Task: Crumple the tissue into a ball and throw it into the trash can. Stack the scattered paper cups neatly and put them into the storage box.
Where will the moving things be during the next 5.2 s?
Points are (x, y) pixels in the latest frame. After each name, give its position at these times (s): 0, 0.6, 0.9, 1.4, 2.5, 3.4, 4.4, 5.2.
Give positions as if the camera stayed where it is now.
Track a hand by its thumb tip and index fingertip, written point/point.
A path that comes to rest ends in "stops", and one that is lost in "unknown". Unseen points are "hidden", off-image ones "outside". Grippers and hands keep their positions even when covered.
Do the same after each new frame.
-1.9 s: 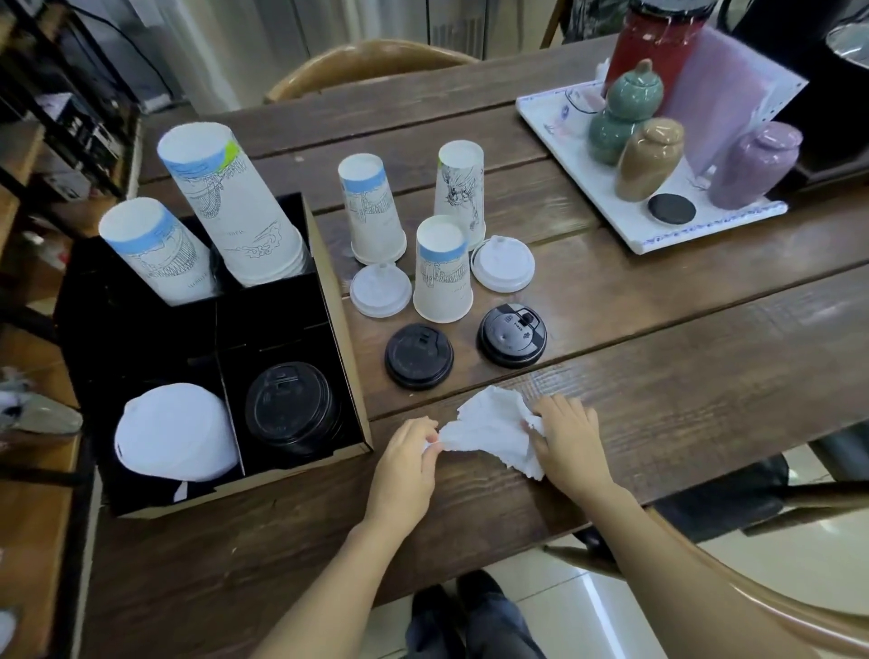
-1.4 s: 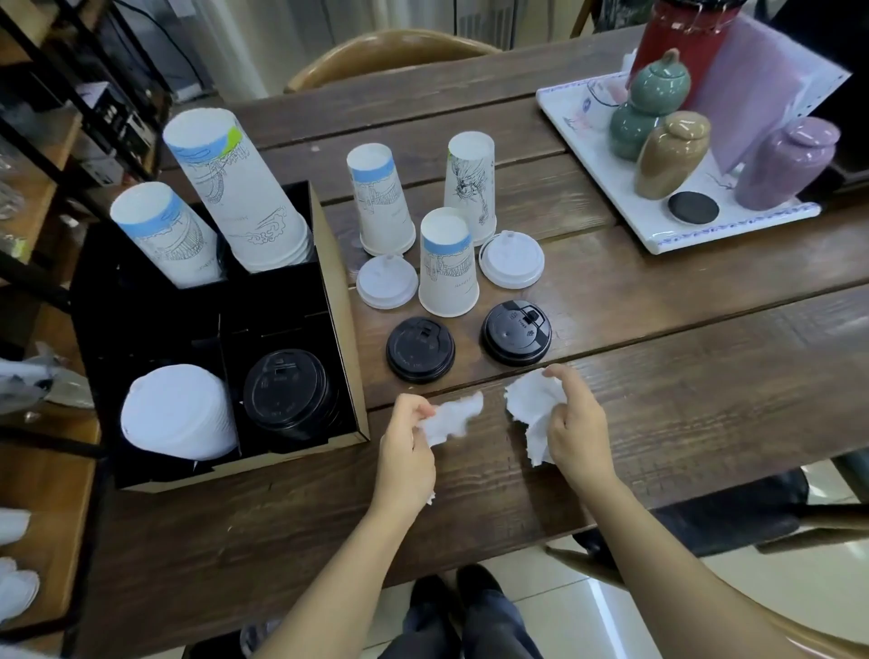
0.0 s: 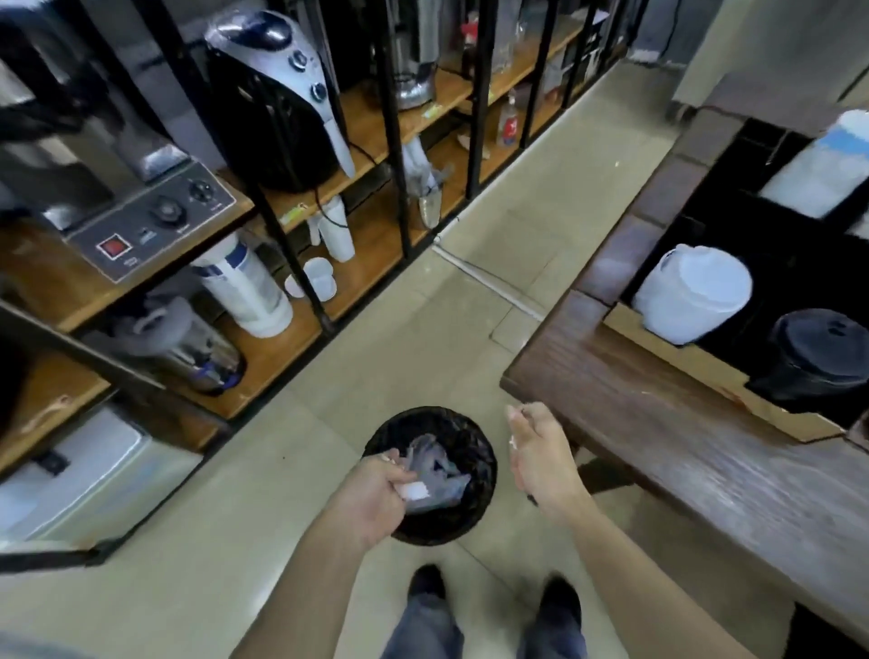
white tissue piece: (411, 489) (381, 467) (410, 477) hidden hidden hidden hidden hidden
white tissue piece: (513, 442) (443, 452) (434, 462) (413, 463) hidden hidden hidden hidden
left hand: (416, 473)/(423, 441) (388, 467)/(374, 477) (406, 480)/(408, 481) (405, 473)/(388, 459) (563, 268)/(536, 204) outside outside outside
right hand: (509, 405)/(509, 426) (442, 460)/(453, 447) (431, 465)/(440, 462) (405, 466)/(421, 439) (597, 276)/(661, 199) outside outside outside

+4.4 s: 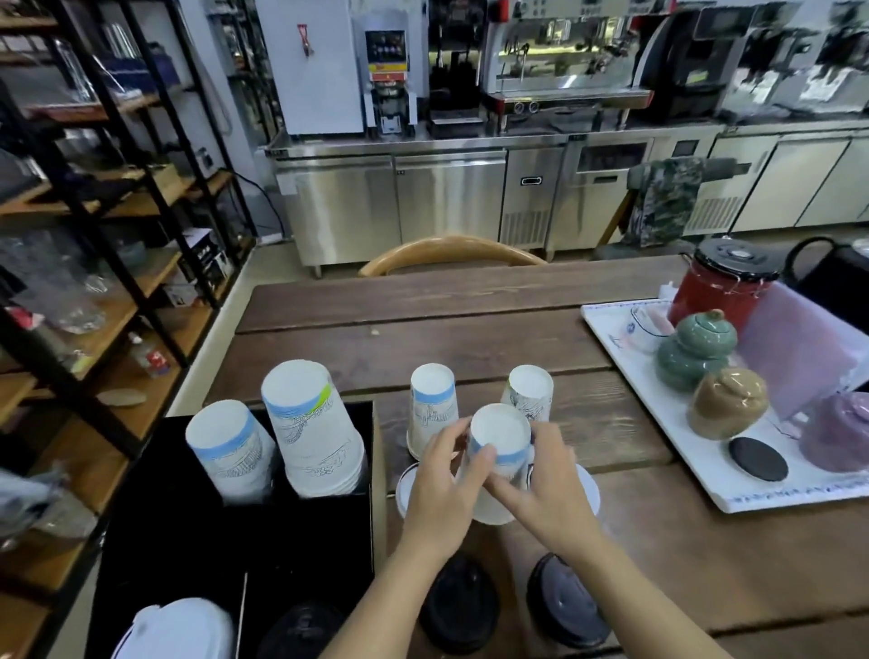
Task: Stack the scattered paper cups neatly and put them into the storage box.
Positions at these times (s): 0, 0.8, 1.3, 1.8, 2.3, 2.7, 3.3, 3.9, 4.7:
white paper cup with blue band: (497, 459) (529, 399) (527, 411) (540, 363) (459, 332) (437, 398) (440, 388) (481, 242) (280, 305)
white paper cup with sketch print: (528, 394) (521, 438) (516, 468) (523, 427) (497, 439) (477, 447) (450, 460) (473, 342) (330, 397)
white paper cup with blue band: (432, 408) (432, 408) (432, 408) (432, 408) (432, 408) (432, 408) (448, 437) (477, 335) (291, 424)
left hand: (496, 446)/(490, 417) (538, 358)/(538, 370) (517, 368)/(512, 382) (511, 349)/(524, 354) (419, 324)/(438, 345) (398, 395)/(404, 390) (414, 378)/(445, 391) (429, 261)/(442, 265) (211, 315)/(260, 315)
right hand: (478, 466)/(505, 430) (519, 393)/(531, 371) (519, 440)/(550, 395) (520, 398)/(552, 346) (443, 378)/(474, 309) (484, 396)/(475, 375) (461, 380)/(443, 393) (517, 248)/(474, 258) (328, 305)/(307, 332)

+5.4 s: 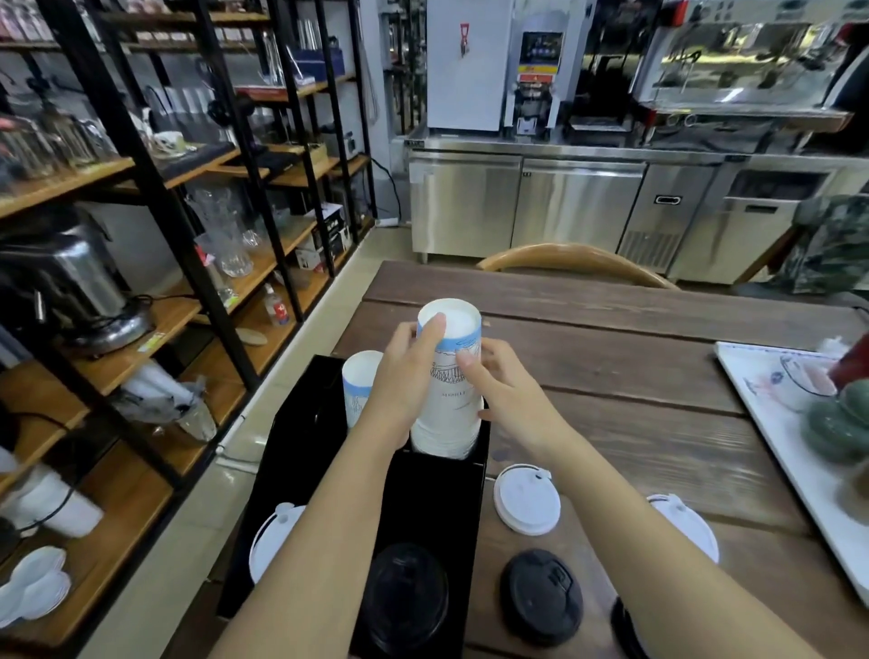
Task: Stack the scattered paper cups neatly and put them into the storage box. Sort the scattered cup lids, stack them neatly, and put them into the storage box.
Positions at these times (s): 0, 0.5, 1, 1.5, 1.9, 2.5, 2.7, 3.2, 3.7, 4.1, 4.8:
black cup lid: (540, 595) (540, 595) (536, 586) (566, 594) (663, 608) (659, 626) (661, 626) (660, 616) (603, 539) (443, 550) (397, 591)
black cup lid: (626, 629) (626, 629) (626, 629) (626, 629) (626, 629) (630, 639) (632, 642) (635, 651) (584, 572) (445, 574) hidden
left hand: (441, 316)/(447, 334) (545, 444)/(541, 405) (533, 606)/(492, 539) (558, 595)/(538, 553) (647, 600)/(643, 558) (643, 612)/(633, 577) (662, 608)/(645, 583) (660, 605)/(647, 593) (590, 534)/(581, 521) (423, 543)/(426, 551) (374, 586)/(363, 586)
right hand: (457, 349)/(457, 344) (552, 471)/(569, 452) (529, 608)/(562, 562) (585, 593)/(595, 563) (700, 617)/(706, 613) (690, 626)/(699, 624) (675, 613)/(677, 639) (670, 596)/(681, 592) (609, 512)/(612, 494) (444, 518)/(450, 501) (404, 555)/(426, 533)

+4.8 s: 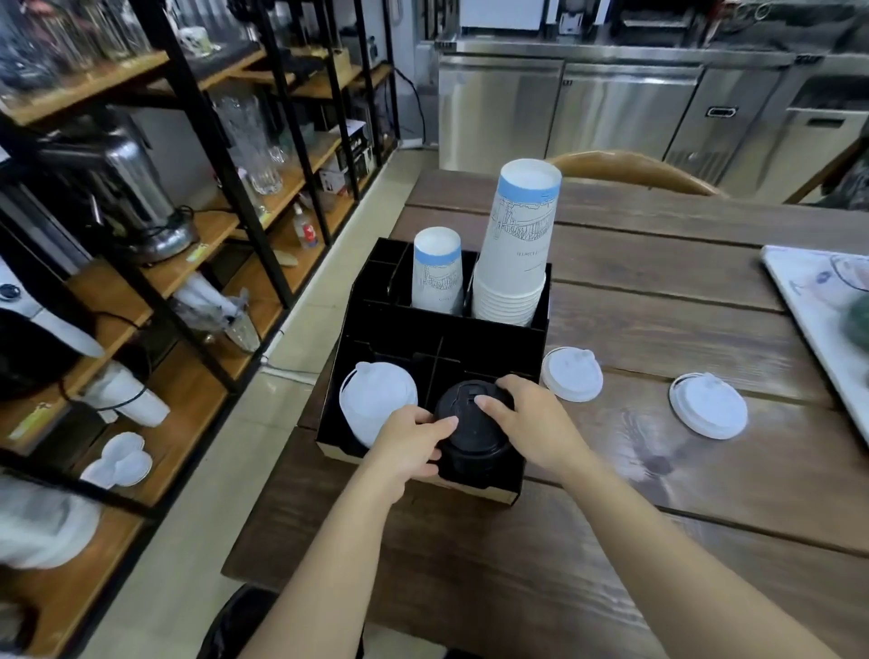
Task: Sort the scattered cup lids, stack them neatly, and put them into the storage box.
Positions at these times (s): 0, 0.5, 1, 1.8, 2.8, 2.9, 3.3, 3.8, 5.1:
white cup lid: (572, 374) (572, 374) (572, 374) (609, 358) (716, 396) (714, 395) (718, 395) (712, 396) (673, 330)
white cup lid: (707, 405) (707, 405) (707, 405) (707, 405) (707, 405) (707, 405) (707, 405) (707, 406) (665, 350)
left hand: (455, 413)/(444, 415) (493, 348)/(484, 335) (626, 377)/(591, 351) (592, 359)/(577, 347) (700, 392)/(690, 402) (701, 388)/(679, 388) (699, 389)/(698, 383) (696, 388)/(683, 380) (645, 331)/(634, 315)
right hand: (478, 393)/(491, 384) (550, 363)/(546, 367) (597, 399)/(623, 358) (602, 380)/(617, 340) (733, 400)/(724, 384) (732, 396)/(723, 382) (733, 384)/(718, 375) (723, 377)/(710, 379) (692, 321)/(684, 317)

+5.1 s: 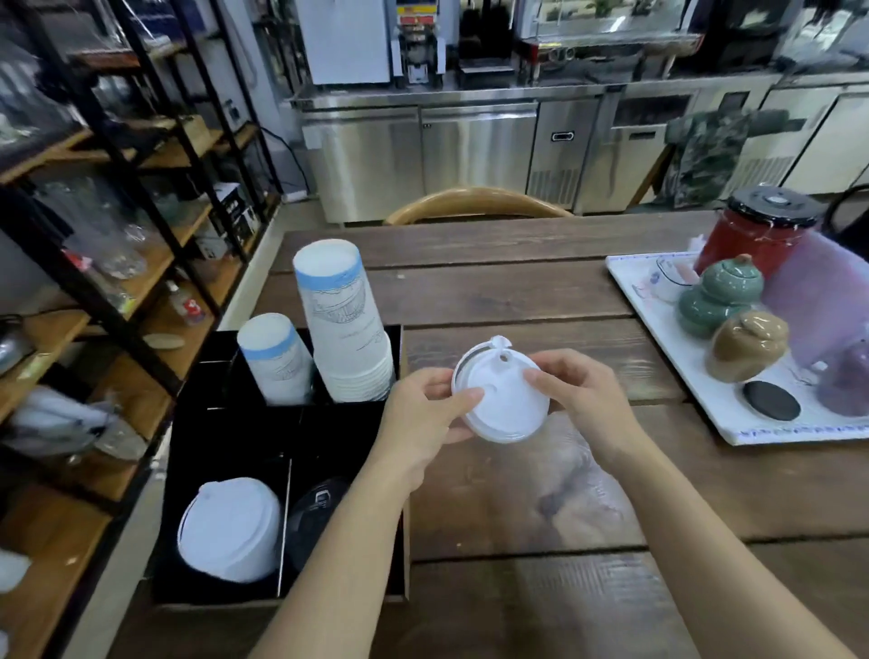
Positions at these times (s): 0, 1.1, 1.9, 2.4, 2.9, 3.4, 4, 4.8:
white cup lid: (500, 391) (201, 514) (210, 519) stops
white cup lid: (500, 410) (192, 541) hidden hidden hidden hidden hidden hidden
left hand: (482, 392)/(472, 375) (169, 515)/(167, 511) (177, 450)/(181, 436) (332, 322)/(304, 282) (347, 317)/(321, 275) (226, 317)/(223, 310) (242, 328)/(266, 326) (239, 356)/(227, 343)
right hand: (524, 371)/(519, 366) (231, 480)/(243, 485) (226, 427)/(247, 442) (346, 385)/(403, 291) (350, 382)/(379, 315) (273, 413)/(263, 353) (248, 419)/(275, 337) (295, 402)/(292, 361)

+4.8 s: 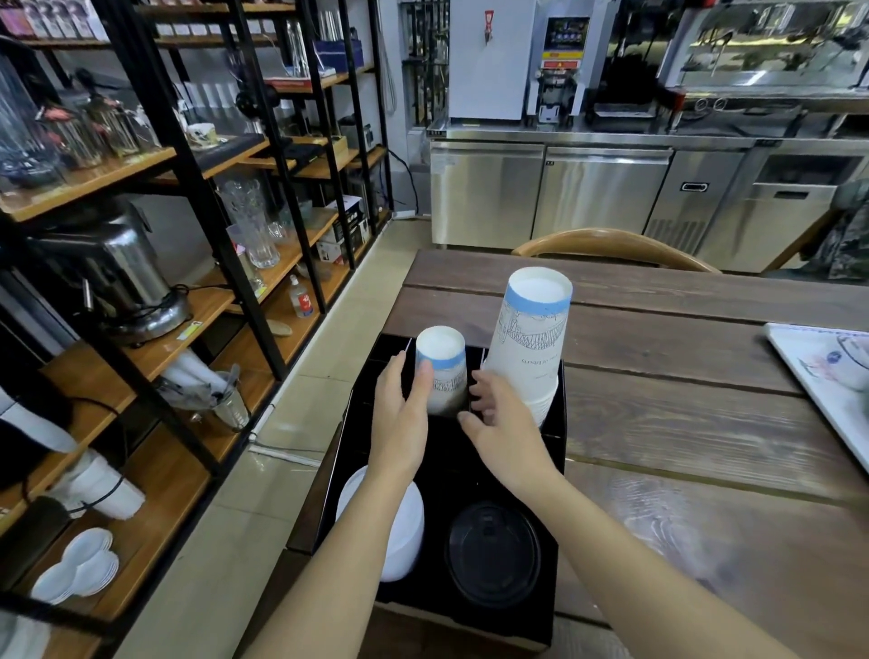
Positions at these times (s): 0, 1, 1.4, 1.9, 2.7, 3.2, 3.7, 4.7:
black cup lid: (493, 552) (492, 545) (498, 542) (498, 543) (498, 552) (485, 577) stops
left hand: (427, 362)/(406, 346) (472, 518)/(461, 495) (480, 508)/(471, 496) (484, 504)/(479, 497) (483, 504)/(484, 497) (466, 489)/(465, 472) (383, 493)/(358, 458) (385, 489)/(371, 479)
right hand: (464, 416)/(463, 375) (509, 531)/(521, 503) (522, 520)/(523, 506) (519, 519)/(523, 522) (519, 518)/(520, 513) (505, 479)/(506, 458) (396, 488)/(413, 476) (409, 481)/(423, 497)

